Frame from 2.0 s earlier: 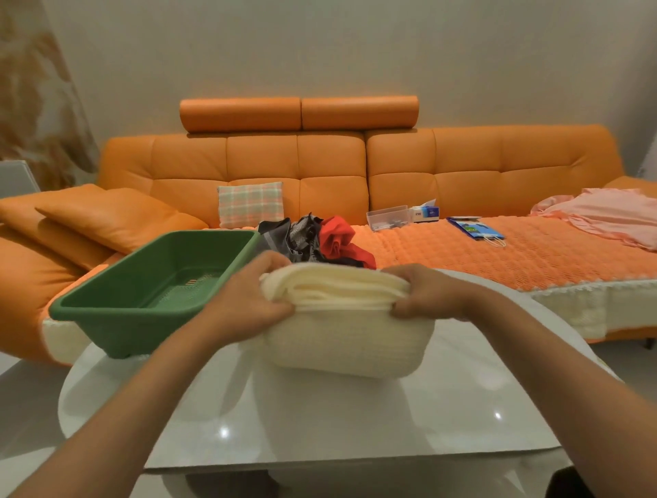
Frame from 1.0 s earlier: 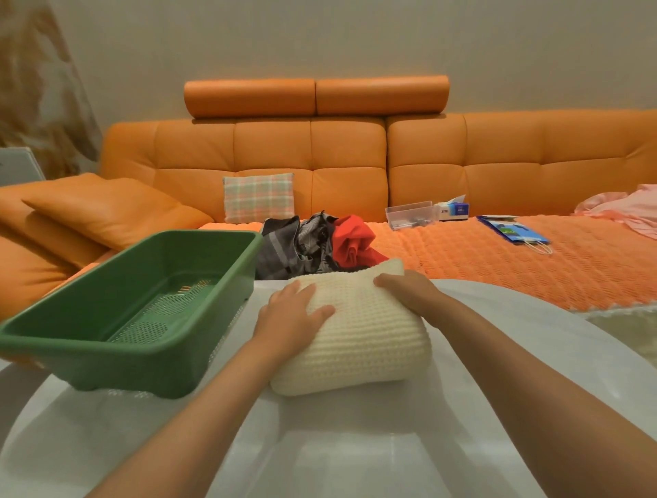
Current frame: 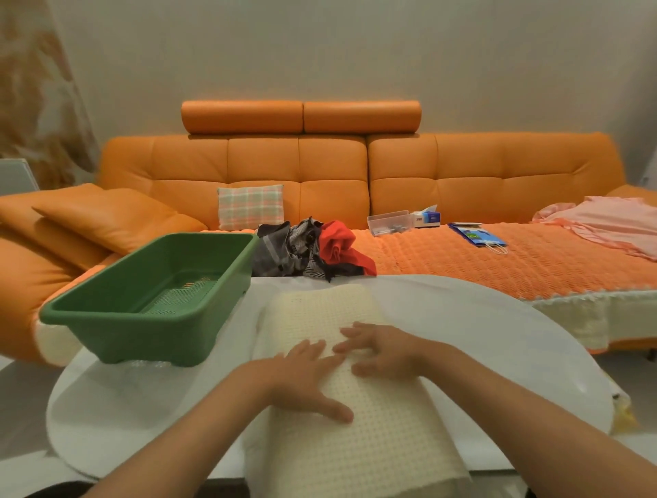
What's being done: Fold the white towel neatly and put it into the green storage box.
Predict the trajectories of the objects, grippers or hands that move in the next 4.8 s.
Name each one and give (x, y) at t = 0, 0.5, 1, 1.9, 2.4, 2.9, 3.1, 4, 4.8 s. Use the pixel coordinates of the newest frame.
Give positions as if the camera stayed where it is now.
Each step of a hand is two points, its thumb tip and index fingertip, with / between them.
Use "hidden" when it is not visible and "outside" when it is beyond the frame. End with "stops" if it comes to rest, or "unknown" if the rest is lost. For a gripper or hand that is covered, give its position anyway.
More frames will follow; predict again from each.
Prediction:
cream white knitted towel: (347, 395) (346, 353) (342, 351) (359, 354) (360, 348) (367, 346) (361, 349) (371, 337) (376, 310)
left hand: (351, 416)/(342, 356) (308, 324)/(285, 330) (290, 304)/(283, 311) (328, 303)/(325, 295) (352, 275)/(357, 271) (365, 294)/(356, 277) (353, 308)/(346, 289) (310, 392)/(338, 353) (344, 258)/(345, 256)
right hand: (351, 366)/(332, 348) (368, 321)/(373, 305) (321, 395)/(302, 332) (403, 297)/(394, 304) (392, 275)/(396, 277) (400, 271)/(394, 257) (376, 306)/(376, 287) (376, 411)/(357, 342) (406, 266)/(402, 255)

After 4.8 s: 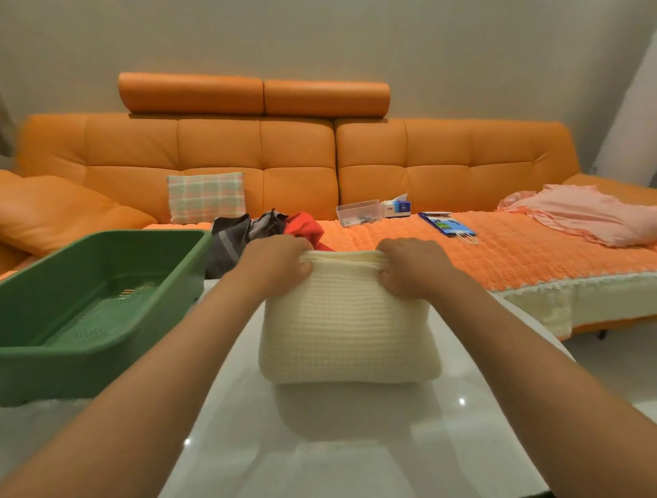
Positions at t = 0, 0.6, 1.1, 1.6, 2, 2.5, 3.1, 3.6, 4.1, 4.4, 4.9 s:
cream white knitted towel: (349, 318) (357, 326) (358, 328) (335, 329) (317, 334) (305, 330) (285, 330) (140, 206) (123, 295) (133, 303) (139, 307)
left hand: (311, 259)/(312, 256) (348, 286)/(339, 268) (339, 284)/(322, 270) (283, 307)/(293, 275) (318, 309)/(307, 282) (287, 298)/(258, 283) (278, 297)/(256, 278) (103, 166)/(81, 141) (99, 260)/(80, 243) (111, 274)/(99, 247) (105, 258)/(111, 241)
right hand: (382, 266)/(377, 254) (369, 255)/(350, 250) (360, 291)/(345, 270) (341, 294)/(351, 288) (324, 310)/(324, 279) (310, 307)/(334, 281) (290, 312)/(318, 280) (122, 185)/(174, 147) (102, 269)/(142, 249) (107, 273)/(130, 249) (117, 277)/(115, 248)

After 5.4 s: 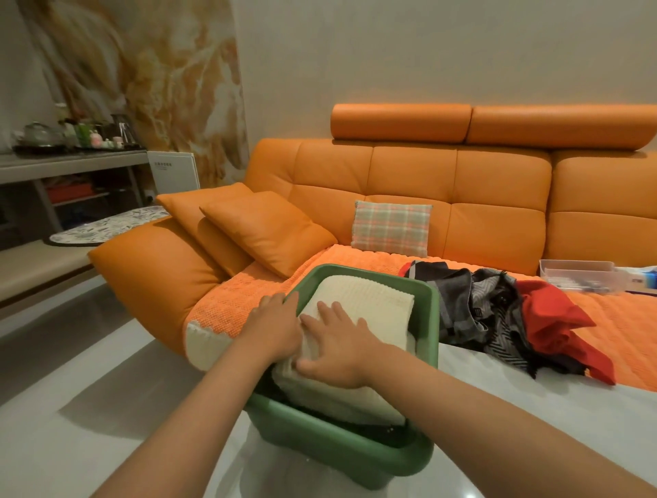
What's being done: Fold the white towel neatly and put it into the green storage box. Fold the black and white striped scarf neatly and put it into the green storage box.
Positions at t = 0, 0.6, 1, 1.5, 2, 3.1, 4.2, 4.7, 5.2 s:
cream white knitted towel: (349, 347) (352, 340) (347, 345) (335, 329) stops
black and white striped scarf: (452, 303) (452, 303) (452, 303) (452, 303) (452, 303) (451, 300) (589, 397) outside outside
red scarf: (556, 323) (556, 323) (556, 323) (556, 323) (551, 325) (587, 342) stops
dark gray and navy plaid scarf: (499, 313) (499, 313) (499, 313) (499, 313) (499, 313) (509, 320) (609, 335) (587, 366) (587, 366)
left hand: (294, 317)/(298, 291) (304, 317)/(309, 290) (311, 336)/(314, 314) (471, 276)/(472, 258) (550, 332)/(543, 294) (472, 307)/(477, 298) (597, 398)/(574, 393) outside outside
right hand: (298, 357)/(303, 308) (314, 378)/(309, 298) (351, 323)/(366, 298) (507, 288)/(495, 279) (593, 314)/(575, 304) (537, 332)/(520, 311) (632, 391)/(639, 402) outside (593, 474)/(582, 480)

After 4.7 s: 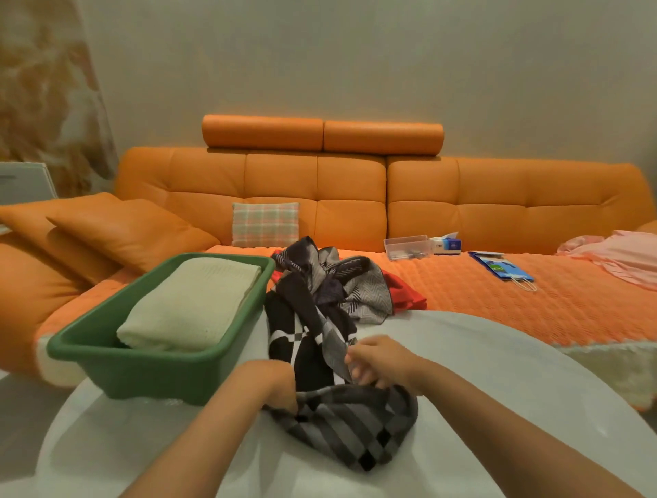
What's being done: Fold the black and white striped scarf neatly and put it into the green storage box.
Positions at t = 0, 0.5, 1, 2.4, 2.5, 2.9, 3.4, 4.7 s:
black and white striped scarf: (331, 385) (314, 386) (314, 413) (319, 345) (319, 345) (319, 345) (327, 350) (375, 406)
dark gray and navy plaid scarf: (347, 282) (347, 282) (347, 282) (331, 280) (336, 267) (348, 261) (356, 265) (356, 265)
left hand: (296, 406)/(281, 405) (316, 387)/(332, 389) (322, 353)/(326, 337) (315, 283)/(313, 274) (320, 261)/(319, 258) (328, 276)/(324, 249) (320, 313)/(314, 301) (334, 380)/(344, 379)
right hand: (353, 358)/(347, 366) (350, 354)/(347, 361) (336, 386)/(326, 397) (347, 285)/(340, 273) (354, 265)/(345, 252) (362, 267)/(355, 243) (323, 322)/(323, 312) (412, 374)/(388, 355)

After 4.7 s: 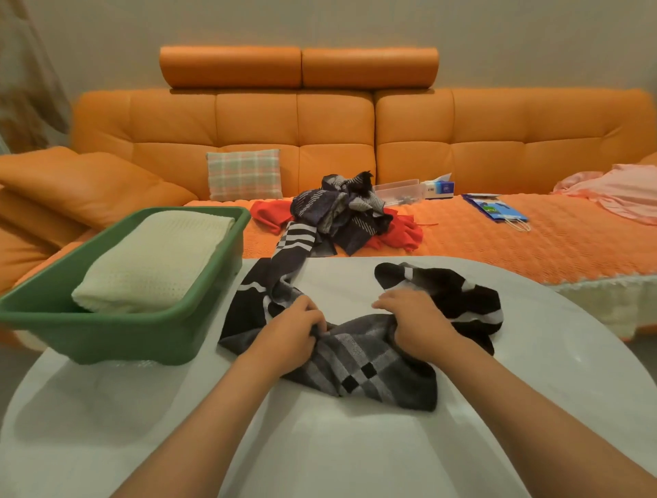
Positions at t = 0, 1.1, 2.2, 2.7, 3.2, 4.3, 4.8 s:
black and white striped scarf: (359, 354) (362, 387) (358, 367) (350, 395) (402, 348) (382, 376) (402, 342)
left hand: (315, 331)/(326, 329) (309, 343)/(316, 319) (297, 358)/(331, 323) (290, 352)/(307, 340) (322, 318)/(326, 316) (282, 330)/(305, 323) (260, 337)/(261, 330)
right hand: (397, 321)/(373, 303) (357, 355)/(357, 335) (347, 388)/(312, 377) (399, 382)/(367, 387) (377, 346)/(362, 319) (347, 355)/(338, 328) (433, 328)/(425, 307)

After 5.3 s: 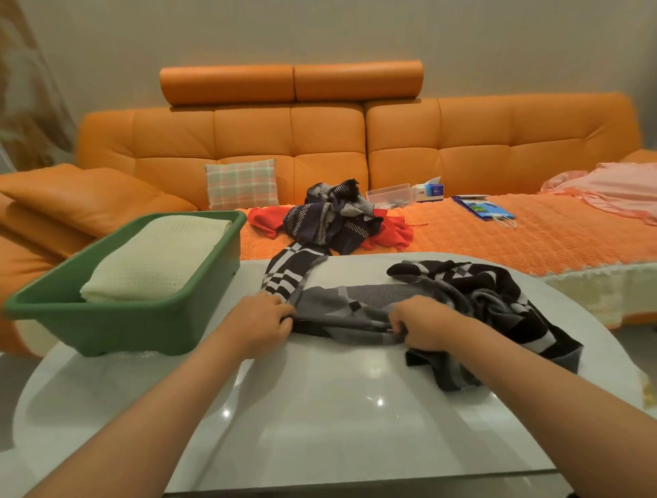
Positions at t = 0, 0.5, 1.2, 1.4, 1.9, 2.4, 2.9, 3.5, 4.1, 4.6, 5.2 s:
black and white striped scarf: (411, 318) (417, 319) (420, 328) (420, 327) (397, 330) (397, 323) (393, 318) (384, 340) (401, 322) (395, 330) (395, 328)
left hand: (291, 312)/(298, 309) (310, 315)/(319, 311) (324, 323)/(340, 314) (314, 310)/(320, 305) (280, 354)/(258, 368) (290, 307)/(301, 296) (303, 297)/(300, 295) (328, 347)/(303, 377) (430, 353)/(407, 307) (338, 327)/(334, 300) (279, 284)/(283, 285)
right hand: (411, 334)/(402, 337) (331, 337)/(339, 323) (361, 330)/(348, 329) (366, 323)/(369, 300) (383, 305)/(376, 286) (380, 315)/(380, 290) (371, 307)/(373, 305) (375, 356)/(371, 361) (437, 326)/(444, 294) (421, 353)/(390, 296) (340, 312)/(331, 281)

